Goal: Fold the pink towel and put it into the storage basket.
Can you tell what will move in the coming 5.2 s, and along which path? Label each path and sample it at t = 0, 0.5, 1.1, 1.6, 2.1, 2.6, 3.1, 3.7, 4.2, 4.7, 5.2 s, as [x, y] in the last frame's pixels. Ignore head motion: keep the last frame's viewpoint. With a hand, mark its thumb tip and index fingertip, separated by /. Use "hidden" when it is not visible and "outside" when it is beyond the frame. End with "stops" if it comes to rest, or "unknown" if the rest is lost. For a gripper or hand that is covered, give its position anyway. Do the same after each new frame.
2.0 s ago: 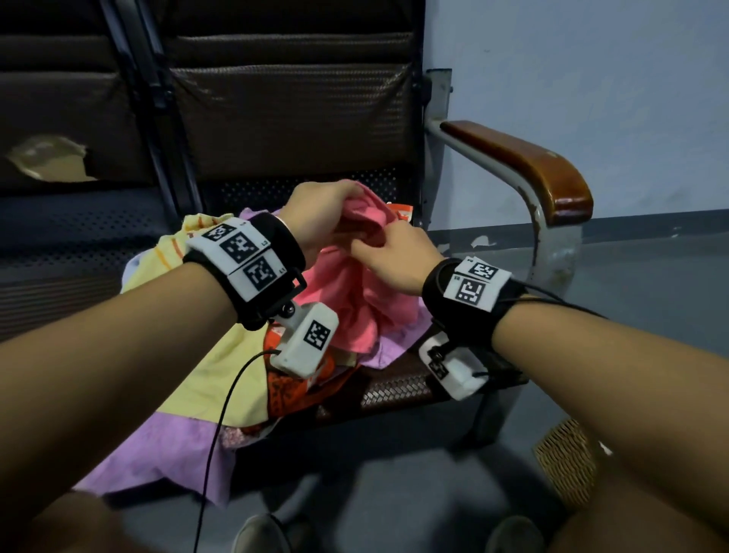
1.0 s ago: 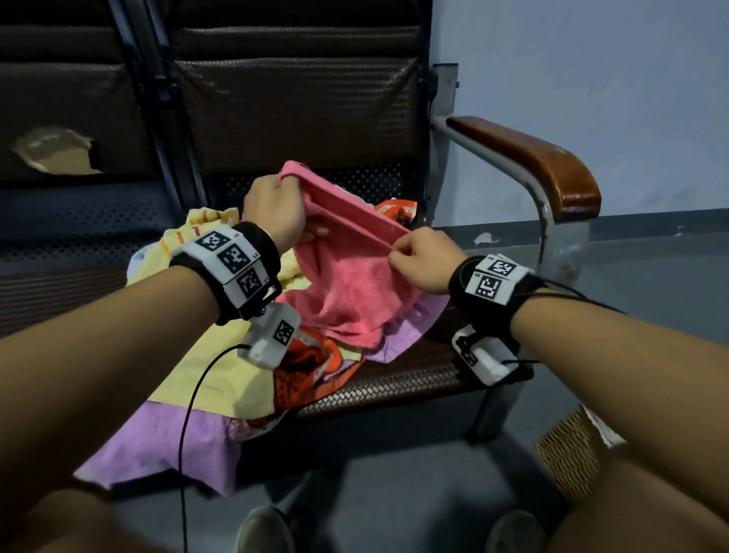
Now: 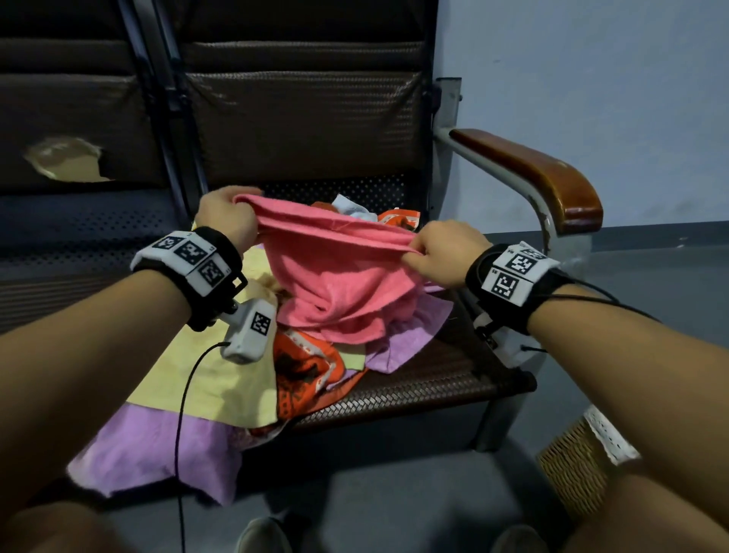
pink towel: [338, 274] [328, 272] [299, 264] [302, 276] [305, 239] [344, 239] [373, 202] [383, 214] [390, 241] [420, 242] [406, 111]
left hand: [243, 214]/[264, 196] [233, 204]/[239, 213] [162, 207]/[177, 211] [183, 218]/[191, 217] [168, 137]/[197, 152] [234, 153]/[231, 131] [247, 72]/[250, 99] [276, 78]/[279, 106] [410, 95]/[418, 126] [392, 147]/[392, 141] [360, 61]/[374, 43]
right hand: [404, 251]/[427, 269] [397, 271]/[410, 287] [376, 242]/[387, 258] [378, 280]/[410, 301] [423, 201]/[433, 225] [479, 162]/[451, 168] [489, 96]/[507, 114] [482, 111]/[486, 135] [409, 93]/[398, 117] [427, 111]/[424, 132] [473, 45]/[470, 65]

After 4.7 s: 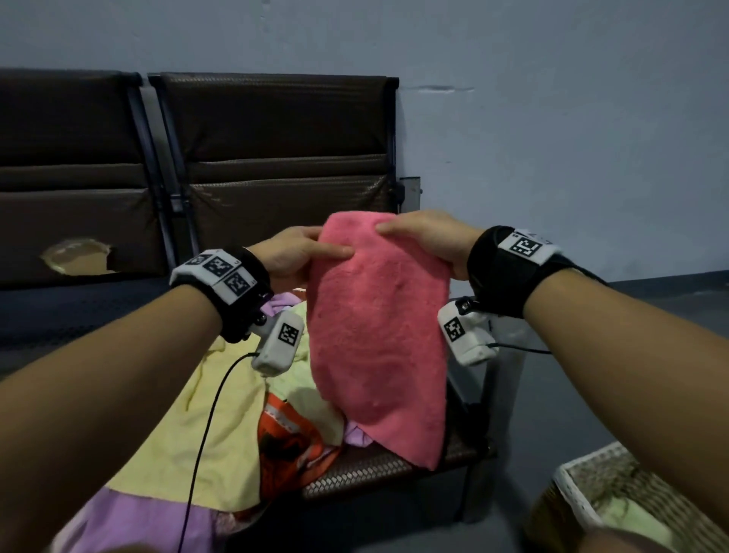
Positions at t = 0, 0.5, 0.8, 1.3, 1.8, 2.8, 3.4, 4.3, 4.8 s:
pink towel: [379, 331] [366, 224] [367, 326] [372, 373] [369, 360] [372, 373] [358, 359] outside outside
left hand: [353, 259]/[355, 250] [329, 191]/[339, 178] [332, 336]/[320, 325] [336, 349]/[337, 345] [330, 315]/[330, 313] [333, 341]/[322, 346] [347, 353]/[342, 346] outside/[728, 502] unknown
right hand: [376, 236]/[377, 246] [411, 179]/[410, 194] [407, 314]/[406, 322] [408, 353]/[406, 357] [395, 327]/[398, 325] [398, 348]/[399, 348] [364, 391]/[370, 350] outside outside

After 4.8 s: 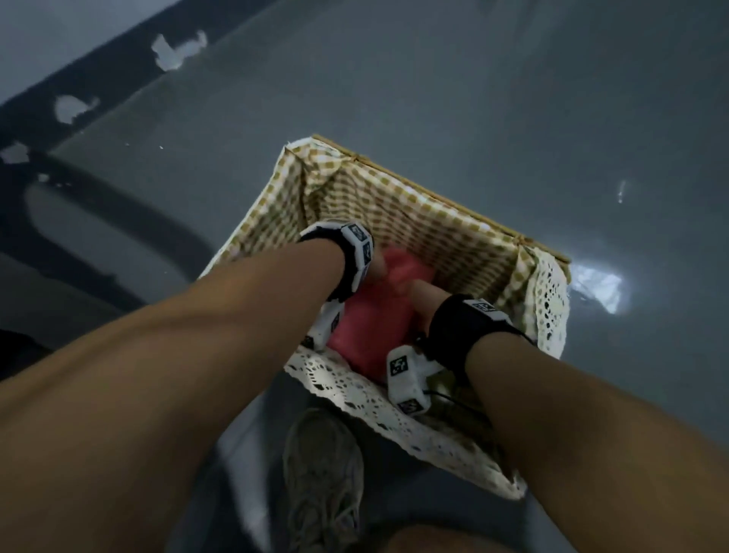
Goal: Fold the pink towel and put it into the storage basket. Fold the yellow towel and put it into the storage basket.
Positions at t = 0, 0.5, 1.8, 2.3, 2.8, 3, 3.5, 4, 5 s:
right hand: [391, 290]/[390, 296] [382, 252]/[383, 262] unknown

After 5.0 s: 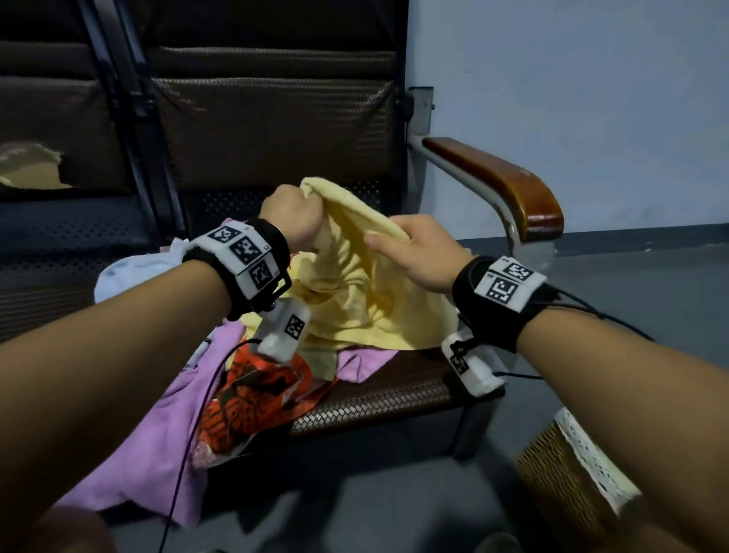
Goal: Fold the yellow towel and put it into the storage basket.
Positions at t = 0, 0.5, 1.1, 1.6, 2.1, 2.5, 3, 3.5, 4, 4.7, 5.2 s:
yellow towel with red and orange stripes: [364, 274] [367, 280] [368, 276] [370, 273] [376, 269] [365, 250] [358, 256] [345, 250] [349, 256] [351, 250] [361, 236]
left hand: [313, 193]/[314, 222] [361, 191]/[359, 199] [359, 187]/[364, 204] [375, 176]/[387, 194] [301, 199]/[317, 195] [298, 174]/[302, 177] [253, 203]/[263, 192] [247, 208]/[260, 203] [255, 210]/[255, 212] [265, 126]/[252, 131] [248, 50]/[257, 103]
right hand: [364, 235]/[376, 248] [375, 228]/[385, 250] [361, 224]/[380, 246] [394, 221]/[384, 228] [398, 243]/[407, 260] [409, 237]/[416, 234] [412, 244]/[396, 235] [408, 238]/[393, 239] [439, 244]/[426, 245] [434, 127]/[452, 159] [426, 122]/[423, 145]

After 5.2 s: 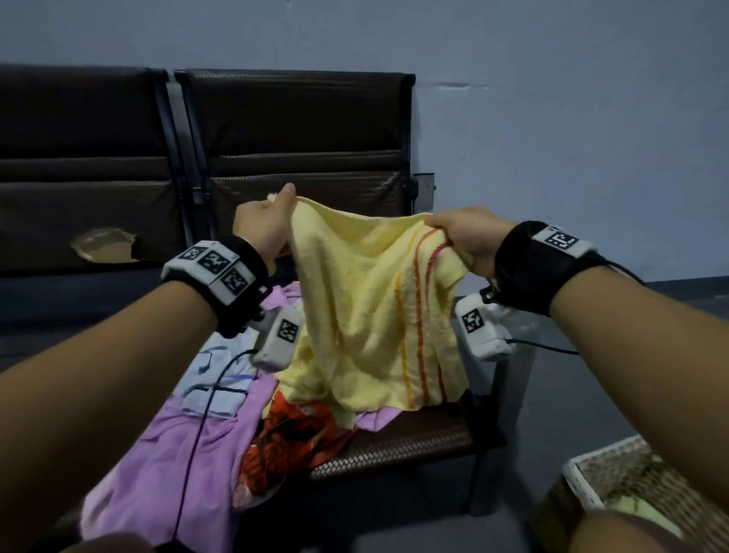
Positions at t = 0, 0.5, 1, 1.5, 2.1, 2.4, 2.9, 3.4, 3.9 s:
yellow towel with red and orange stripes: [376, 306] [399, 340] [421, 329] [410, 231] [408, 378] [403, 361] [401, 358] [400, 355] [392, 365]
left hand: [297, 182]/[300, 212] [404, 234]/[411, 255] [395, 229]/[391, 247] [378, 162]/[383, 174] [380, 379]/[373, 375] [373, 319]/[370, 325] [390, 339]/[384, 340] [375, 343]/[370, 350] [374, 328]/[369, 321]
right hand: [424, 220]/[423, 236] [412, 238]/[405, 245] [405, 236]/[414, 259] [448, 183]/[431, 181] [441, 383]/[449, 384] [430, 332]/[432, 339] [409, 353]/[408, 350] [431, 351]/[440, 359] [405, 358]/[406, 341]

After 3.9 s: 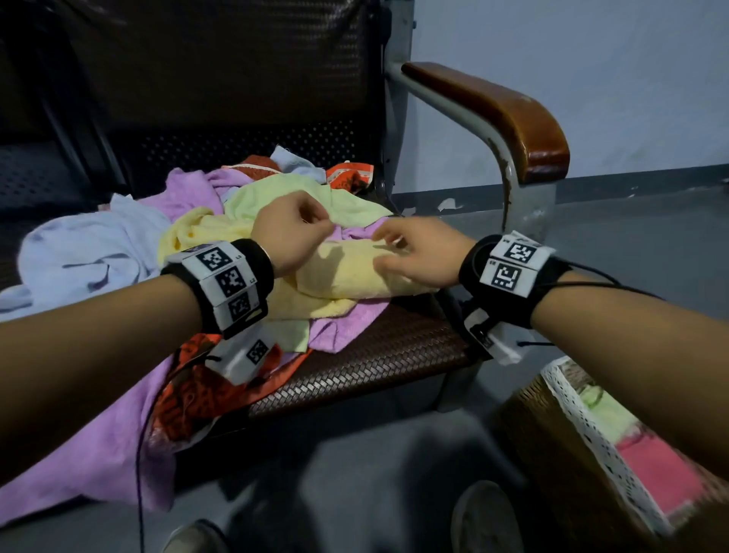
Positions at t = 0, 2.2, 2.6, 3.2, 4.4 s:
yellow towel with red and orange stripes: [355, 270] outside outside hidden hidden
plain yellow towel: [282, 296] hidden hidden [263, 274] [316, 288]
left hand: [330, 222]/[325, 213] outside/[724, 490] [657, 324]/[658, 335] [254, 289]/[243, 248] [311, 229]/[318, 230]
right hand: [374, 260]/[375, 238] outside [660, 331]/[638, 344] [298, 275]/[299, 258] [332, 297]/[334, 270]

